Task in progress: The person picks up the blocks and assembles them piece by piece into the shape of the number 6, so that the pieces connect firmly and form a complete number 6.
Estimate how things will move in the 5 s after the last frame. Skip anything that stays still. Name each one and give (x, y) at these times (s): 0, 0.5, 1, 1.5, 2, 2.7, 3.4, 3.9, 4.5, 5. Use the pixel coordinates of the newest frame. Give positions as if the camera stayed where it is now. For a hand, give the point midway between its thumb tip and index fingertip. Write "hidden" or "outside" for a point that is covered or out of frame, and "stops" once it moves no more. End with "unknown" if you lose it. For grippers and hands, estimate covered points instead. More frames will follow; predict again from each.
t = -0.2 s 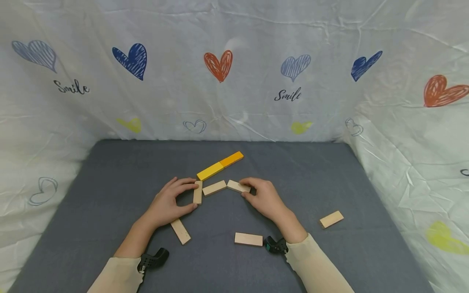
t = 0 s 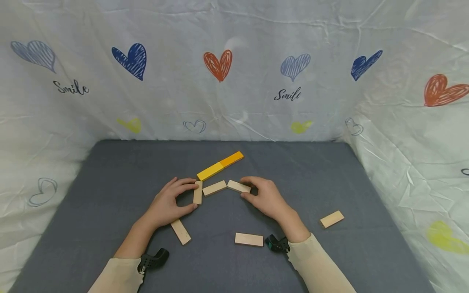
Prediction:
plain wooden block: (332, 219) (332, 219) (332, 219) (332, 219) (332, 219) (332, 219) (333, 218) (334, 218) (324, 214) (311, 210)
right hand: (239, 187) (246, 180) (263, 180) (285, 187) (305, 196) (324, 208) (329, 214) (331, 215) (321, 211) (307, 207)

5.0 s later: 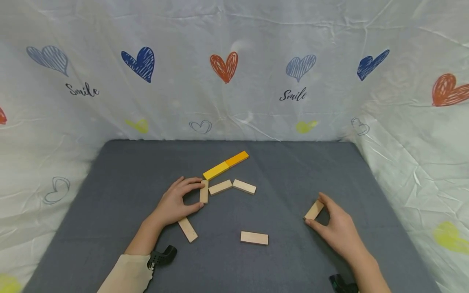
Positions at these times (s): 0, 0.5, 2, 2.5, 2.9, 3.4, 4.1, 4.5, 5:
plain wooden block: (315, 210) (303, 208) (269, 206) (264, 205) (260, 205) (257, 205) stops
right hand: (311, 207) (300, 206) (266, 204) (260, 204) (256, 204) stops

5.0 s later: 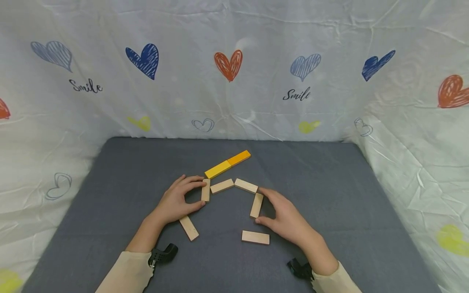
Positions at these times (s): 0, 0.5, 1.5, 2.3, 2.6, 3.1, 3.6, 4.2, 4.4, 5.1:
plain wooden block: (256, 237) (256, 237) (256, 237) (256, 237) (256, 237) (251, 232) (244, 226) (238, 222) stops
right hand: (255, 204) (260, 212) (258, 234) (257, 234) (257, 234) (252, 230) (245, 224) (240, 220) stops

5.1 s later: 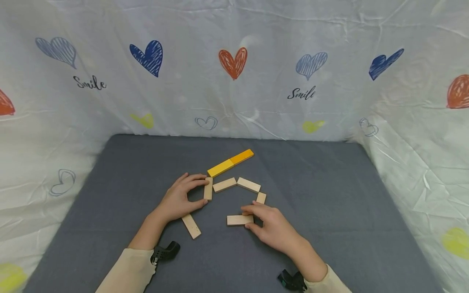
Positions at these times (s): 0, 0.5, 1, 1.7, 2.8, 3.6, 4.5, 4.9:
plain wooden block: (191, 225) (191, 225) (191, 225) (191, 225) (191, 225) (192, 227) (202, 222) (208, 218)
right hand: (241, 219) (241, 219) (238, 218) (207, 224) (185, 229) (186, 228) (199, 221) (205, 216)

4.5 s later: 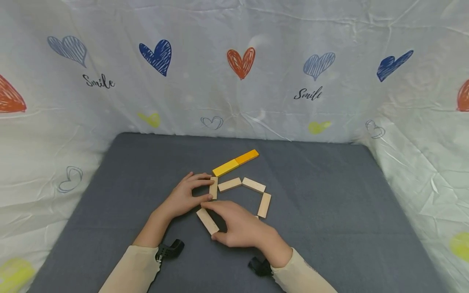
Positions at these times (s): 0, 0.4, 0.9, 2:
plain wooden block: (207, 221) (213, 217) (218, 213) (221, 212)
right hand: (204, 220) (210, 215) (213, 212) (217, 211)

